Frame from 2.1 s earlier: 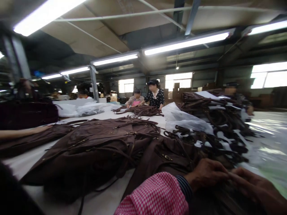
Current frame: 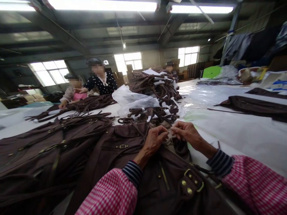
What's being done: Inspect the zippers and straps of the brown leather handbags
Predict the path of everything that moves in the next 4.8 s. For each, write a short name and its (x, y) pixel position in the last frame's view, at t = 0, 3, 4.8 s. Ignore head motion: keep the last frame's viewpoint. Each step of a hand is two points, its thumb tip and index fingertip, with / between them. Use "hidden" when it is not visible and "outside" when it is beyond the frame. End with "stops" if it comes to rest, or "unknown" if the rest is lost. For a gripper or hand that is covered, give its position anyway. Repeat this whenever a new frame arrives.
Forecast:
left hand: (168, 133)/(168, 136) (171, 155)/(171, 150) unknown

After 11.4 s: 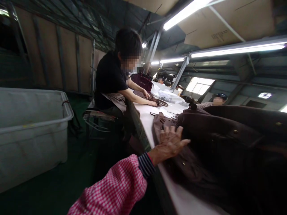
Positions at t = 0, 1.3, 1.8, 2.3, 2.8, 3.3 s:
stack of brown leather handbags: (233, 152) (225, 149) (222, 148) (278, 166) stops
left hand: (192, 141)/(184, 129) (217, 139)/(217, 124) outside (222, 145)/(229, 146) (223, 144)/(229, 146) (224, 145)/(232, 148)

